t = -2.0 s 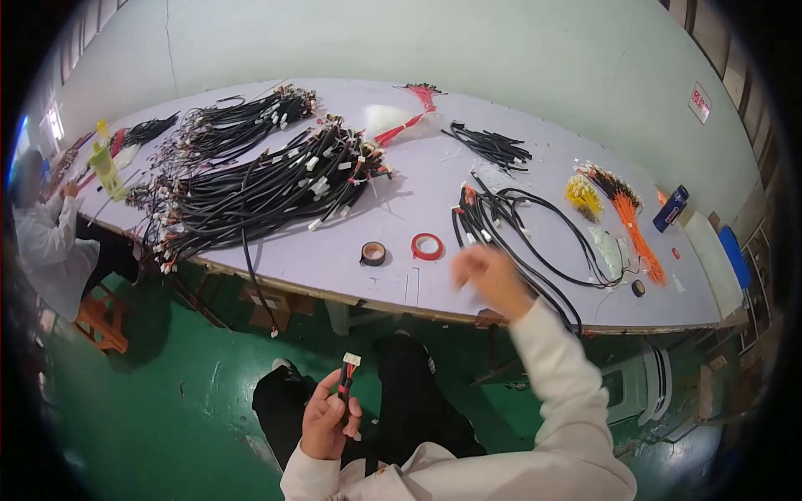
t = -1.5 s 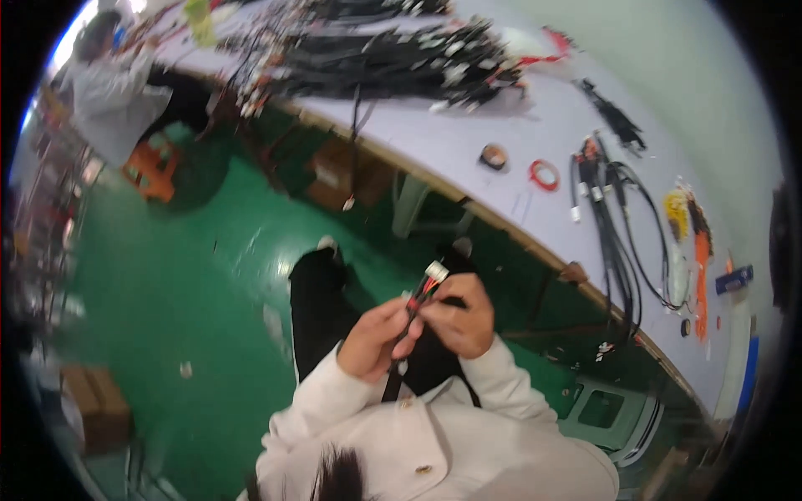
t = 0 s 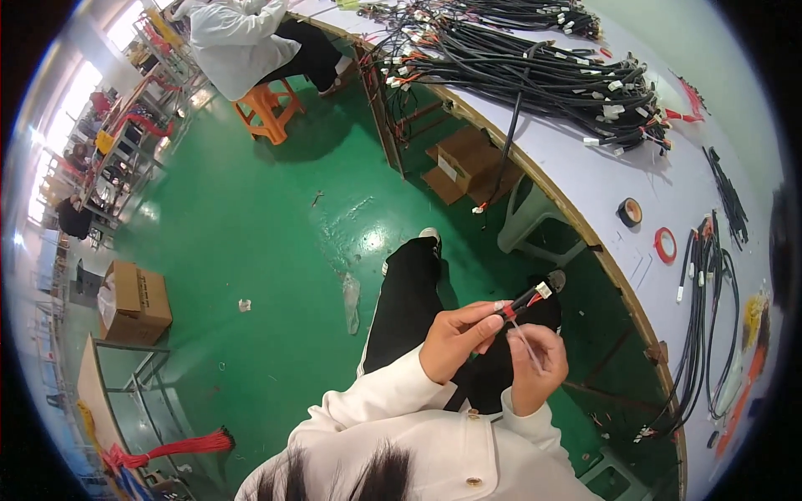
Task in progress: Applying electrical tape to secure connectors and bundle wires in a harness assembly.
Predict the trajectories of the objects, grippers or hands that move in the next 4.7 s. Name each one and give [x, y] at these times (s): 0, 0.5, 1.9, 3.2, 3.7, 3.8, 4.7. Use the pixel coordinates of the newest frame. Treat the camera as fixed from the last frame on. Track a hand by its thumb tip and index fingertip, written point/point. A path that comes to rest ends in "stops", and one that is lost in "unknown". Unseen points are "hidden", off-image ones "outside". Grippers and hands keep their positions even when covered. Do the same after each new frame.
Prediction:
black wire harness with red tape band: [509, 312] [505, 309] [520, 318] [513, 364] [517, 372] [523, 362] [437, 334]
white zip tie: [526, 346] [510, 319] [504, 309] [513, 354] [514, 359] [519, 354] hidden
left hand: [498, 321]/[509, 304] [491, 321]/[500, 303] [499, 335]/[512, 315] [498, 372]/[513, 352] [496, 377]/[511, 369] [499, 366]/[514, 357] [360, 314]/[363, 290]
right hand: [520, 337]/[523, 331] [515, 335]/[511, 332] [515, 327]/[520, 330] [517, 334]/[514, 336] [510, 336]/[514, 340] [511, 322]/[510, 325] [469, 346]/[473, 339]

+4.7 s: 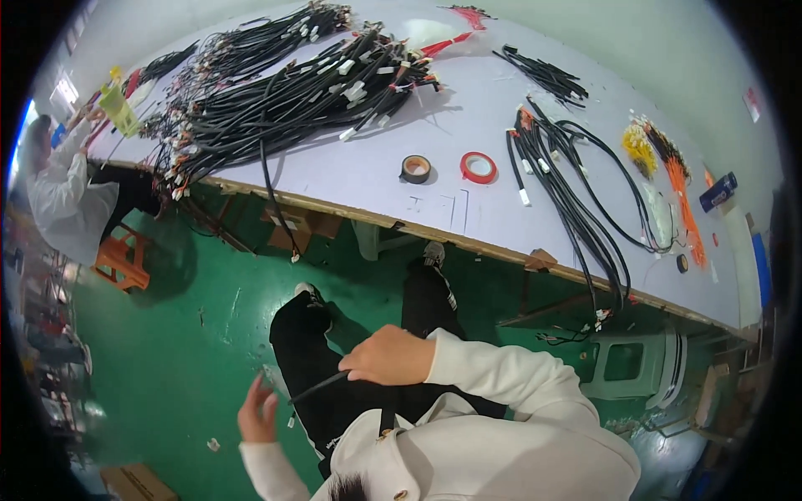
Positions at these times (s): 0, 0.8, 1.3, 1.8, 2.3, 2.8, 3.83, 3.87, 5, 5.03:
black electrical tape roll: [415, 169] [386, 288] [369, 360] [384, 366] [370, 346] [377, 361] [363, 365] [365, 365] [383, 364] [386, 364]
black wire harness with red tape band: [321, 386] [339, 331] [380, 362] [380, 359] [366, 355] [370, 365] [373, 356] [374, 358] [375, 367] [374, 366]
left hand: [275, 401]/[263, 380] [333, 350]/[337, 327] [368, 382]/[342, 344] [368, 380]/[368, 351] [366, 366]/[363, 340] [361, 372]/[366, 385] [360, 377]/[366, 395] [360, 377]/[366, 394] [361, 376]/[368, 387] [360, 375]/[366, 383]
right hand: [353, 379]/[356, 370] [403, 326]/[396, 323] [380, 373]/[356, 344] [388, 378]/[372, 338] [391, 361]/[377, 362] [384, 371]/[376, 348] [379, 377]/[364, 360] [381, 378]/[366, 362] [386, 384]/[367, 356] [386, 384]/[369, 357]

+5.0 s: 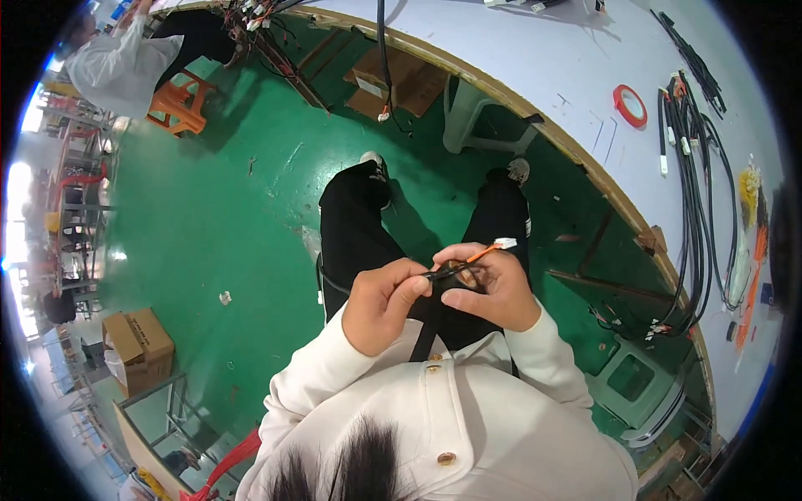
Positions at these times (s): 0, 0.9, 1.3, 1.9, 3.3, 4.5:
black electrical tape roll: [459, 277] [448, 265] hidden hidden [585, 73] [585, 73]
black wire harness with red tape band: [444, 273] [442, 263] [353, 206] [136, 263] outside hidden
black wire harness with white connectors: [724, 157] [724, 157] [724, 157] [724, 157] hidden [730, 174]
left hand: [425, 279]/[424, 290] [425, 274]/[428, 284] [334, 210]/[341, 216] [73, 213]/[102, 183] [263, 12]/[282, 32] [550, 157]/[570, 153]
right hand: [447, 300]/[439, 259] [440, 286]/[427, 251] [426, 334]/[423, 338] [523, 79]/[547, 49] outside [698, 153]/[699, 154]

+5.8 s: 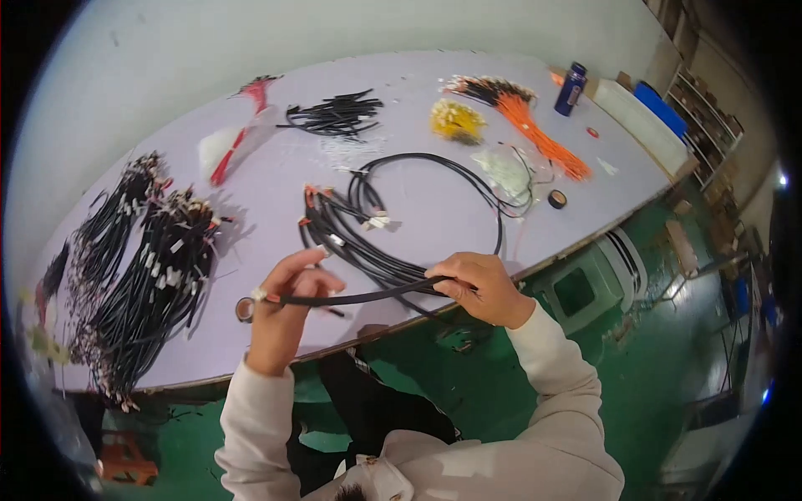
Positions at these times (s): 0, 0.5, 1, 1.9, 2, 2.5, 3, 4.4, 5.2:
black wire harness with white connectors: [376, 294] [356, 304] [140, 421] [255, 469] [257, 472] [256, 474] [259, 469] [259, 473] [265, 465]
left hand: [314, 284]/[315, 255] [119, 390]/[124, 361] unknown
right hand: [437, 287]/[433, 275] [506, 171]/[500, 160] [354, 375]/[347, 362] [299, 452]/[293, 444] [300, 455]/[294, 448] [298, 460]/[295, 453] [286, 454]/[289, 453] [289, 450]/[297, 454] [293, 449]/[294, 446]

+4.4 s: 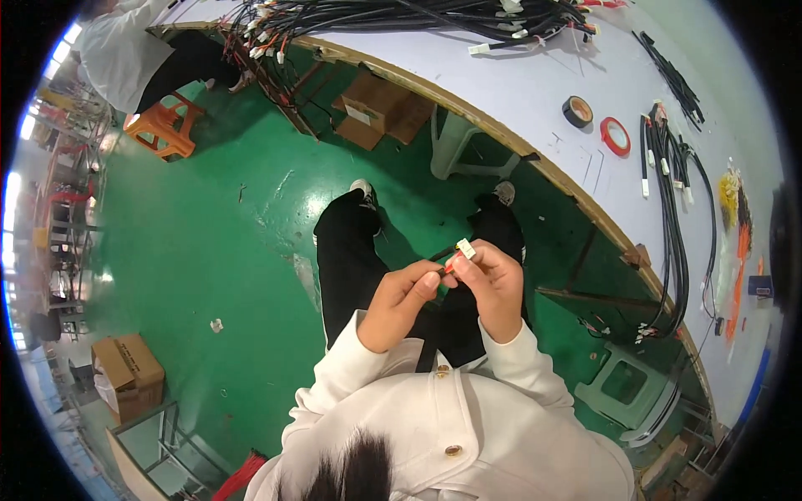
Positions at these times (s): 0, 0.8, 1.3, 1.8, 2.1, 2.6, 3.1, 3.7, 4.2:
black electrical tape roll: [576, 111] [576, 111] [574, 108] [462, 279] [463, 283] [465, 295] [462, 293] [456, 280] [468, 286]
black wire harness with white connectors: [449, 266] [452, 263] [436, 245] [462, 272] [460, 284] [455, 286] [447, 271] [450, 290] [447, 273]
left hand: [437, 274]/[449, 283] [443, 273]/[451, 277] [430, 261]/[437, 259] [455, 280]/[454, 243] [454, 292]/[450, 250] [447, 296]/[452, 279] [431, 278]/[436, 273] [441, 293]/[442, 304] [433, 288]/[442, 282]
right hand: [459, 262]/[456, 273] [465, 266]/[467, 263] [574, 124]/[571, 92] [461, 275]/[452, 276] [468, 292]/[444, 268] [467, 311]/[453, 268] [465, 309]/[461, 280] [466, 302]/[447, 254] [497, 274]/[458, 288]

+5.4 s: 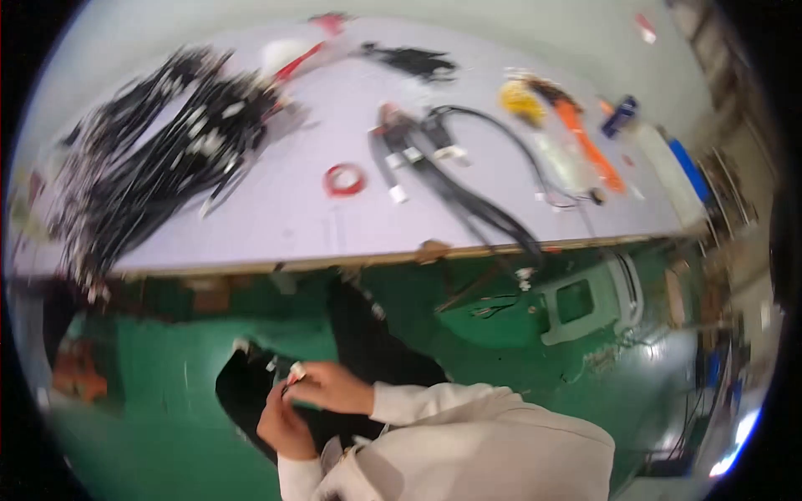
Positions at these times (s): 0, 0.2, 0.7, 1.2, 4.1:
black wire harness with white connectors: [287, 387] [265, 367] [251, 374] [253, 390] [255, 394]
left hand: [283, 395]/[283, 383] [266, 378]/[266, 372] [249, 380]/[267, 386] [250, 392]/[271, 394] [234, 389]/[238, 375]
right hand: [293, 392]/[296, 389] [308, 403]/[315, 409] [375, 178]/[377, 171] [352, 118]/[357, 113] [284, 397]/[272, 379]

